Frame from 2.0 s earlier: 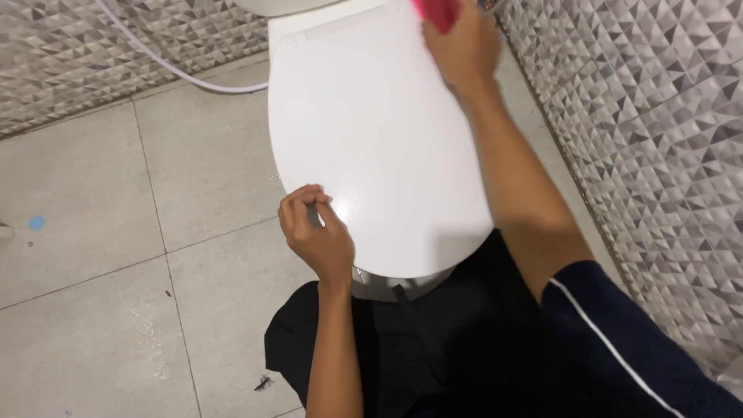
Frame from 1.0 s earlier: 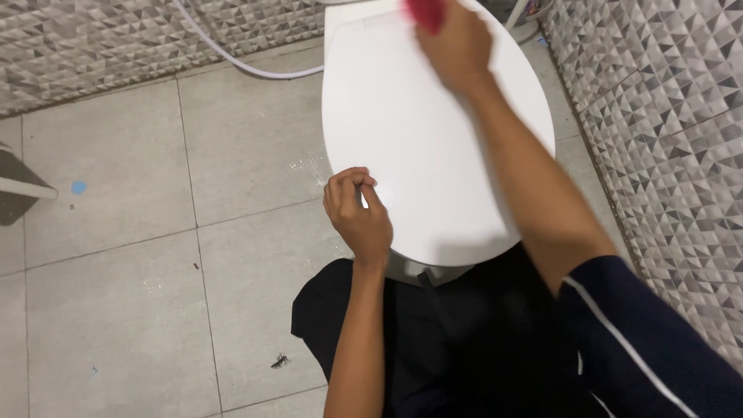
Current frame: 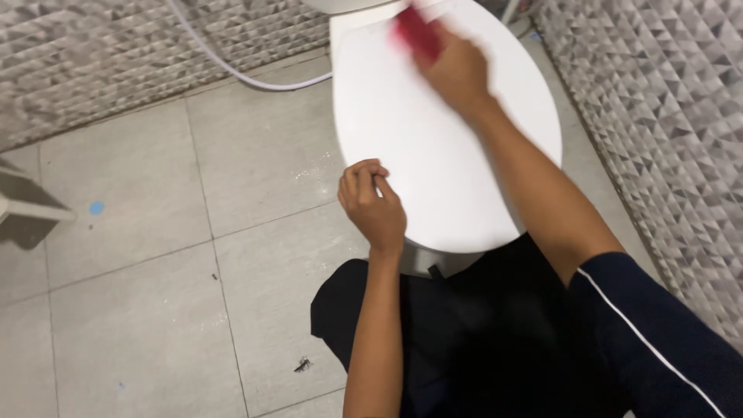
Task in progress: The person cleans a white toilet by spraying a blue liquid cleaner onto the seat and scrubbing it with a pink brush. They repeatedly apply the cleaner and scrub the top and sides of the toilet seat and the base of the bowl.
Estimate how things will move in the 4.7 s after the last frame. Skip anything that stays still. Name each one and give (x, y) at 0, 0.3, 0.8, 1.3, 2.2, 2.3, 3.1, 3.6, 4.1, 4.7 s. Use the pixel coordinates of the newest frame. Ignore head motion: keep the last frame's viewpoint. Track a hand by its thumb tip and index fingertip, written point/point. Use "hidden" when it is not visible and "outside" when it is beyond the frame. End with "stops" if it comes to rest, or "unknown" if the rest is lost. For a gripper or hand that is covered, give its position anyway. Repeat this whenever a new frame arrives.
pink scrub brush: (417, 36) (422, 51) (475, 99) (494, 110) hidden hidden hidden outside outside outside
left hand: (376, 170)/(386, 176) (375, 169)/(384, 172) (379, 164)/(390, 165) (395, 139)/(405, 137) unknown
right hand: (413, 57)/(426, 28) (419, 68)/(437, 45) (468, 119)/(488, 106) (494, 121)/(514, 116) unknown

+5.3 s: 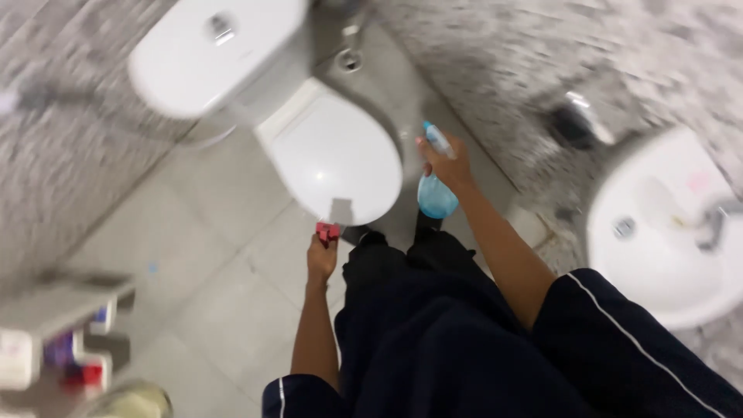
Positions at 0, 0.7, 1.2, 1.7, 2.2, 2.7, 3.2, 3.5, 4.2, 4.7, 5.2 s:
pink scrub brush: (327, 233) (520, 188) (441, 199) (386, 226) (326, 238) (342, 202) (303, 120) (284, 136) (285, 138) (280, 147) (282, 141)
blue spray bottle: (437, 186) (704, 151) (711, 143) (711, 143) (711, 143) (711, 143) hidden hidden hidden hidden hidden
left hand: (334, 239)/(324, 237) (525, 180)/(517, 182) (445, 191)/(443, 195) (374, 212)/(378, 214) (329, 235)/(333, 236) (339, 230)/(338, 223) (331, 177)/(312, 170) (341, 175)/(318, 167) stops
right hand: (419, 140)/(422, 149) outside outside (441, 245)/(445, 216) (337, 253)/(332, 239) (348, 205)/(346, 194) (311, 119)/(306, 116) (282, 134)/(279, 127) (284, 137)/(281, 135) (286, 145)/(283, 145) (291, 136)/(284, 136)

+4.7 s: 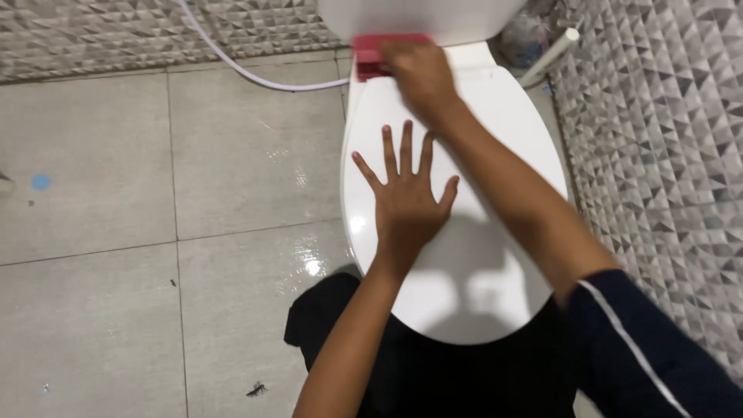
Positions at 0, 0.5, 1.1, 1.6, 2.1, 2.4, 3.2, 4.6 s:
pink scrub brush: (385, 57) (391, 57) (378, 57) (428, 44) (500, 69) (389, 79) (472, 42) (348, 77)
right hand: (397, 62)/(392, 58) (411, 65)/(402, 51) (395, 58)/(395, 53) (452, 58)/(450, 46) (504, 54)/(514, 50) (398, 72)/(413, 69) (488, 47)/(497, 45) (342, 80)/(359, 70)

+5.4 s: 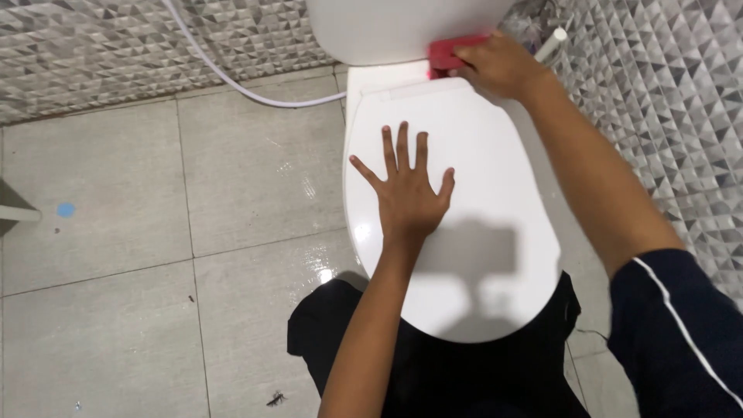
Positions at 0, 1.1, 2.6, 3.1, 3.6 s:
pink scrub brush: (456, 56) (447, 59) (509, 77) (474, 85) (359, 105)
right hand: (452, 74)/(454, 65) (456, 66)/(451, 45) (523, 56)/(520, 62) (442, 87)/(443, 82) (352, 96)/(359, 96)

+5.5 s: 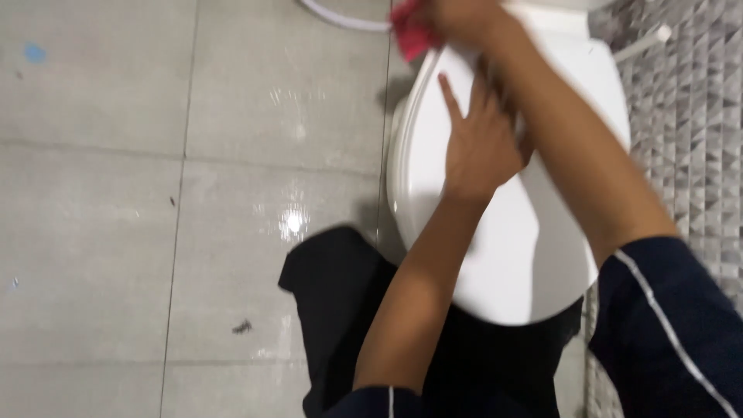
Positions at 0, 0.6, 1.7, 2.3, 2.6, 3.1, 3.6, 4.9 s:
pink scrub brush: hidden outside hidden (579, 189) (569, 197) (550, 196) (533, 228) (561, 213)
left hand: (532, 126)/(510, 71) (538, 126)/(519, 74) (538, 127)/(522, 73) (545, 144)/(519, 90) (556, 146)/(540, 81) (548, 148)/(540, 78) (556, 159)/(544, 94) (526, 109)/(501, 94)

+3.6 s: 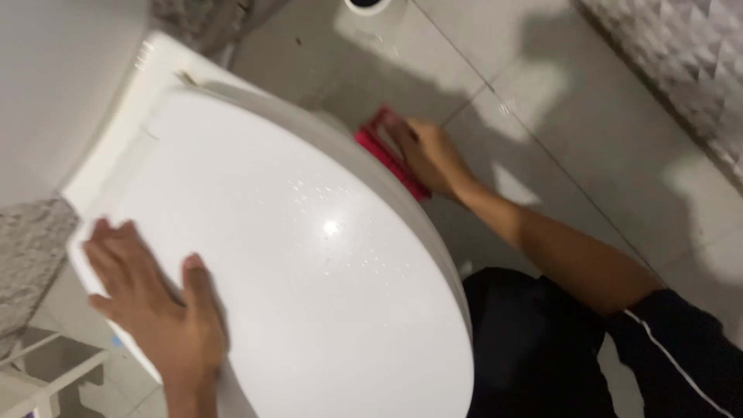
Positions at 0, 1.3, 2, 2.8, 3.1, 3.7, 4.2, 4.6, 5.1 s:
pink scrub brush: (392, 156) (385, 118) (372, 156) (393, 174) (401, 213) (416, 196) (390, 229) (414, 185) (429, 216)
left hand: (193, 251)/(117, 223) (162, 207)/(150, 213) (212, 282)/(148, 250) (210, 273)/(143, 239) (193, 278)/(137, 241) (149, 277)/(107, 244) (149, 305)/(114, 262) (172, 306)/(131, 277) (188, 302)/(156, 269)
right hand: (387, 116)/(403, 147) (401, 93)/(381, 96) (389, 136)/(379, 144) (416, 164)/(408, 164) (421, 199)/(408, 212) (417, 174)/(403, 163) (398, 256)/(420, 226) (405, 236)/(423, 214) (414, 231)/(429, 218)

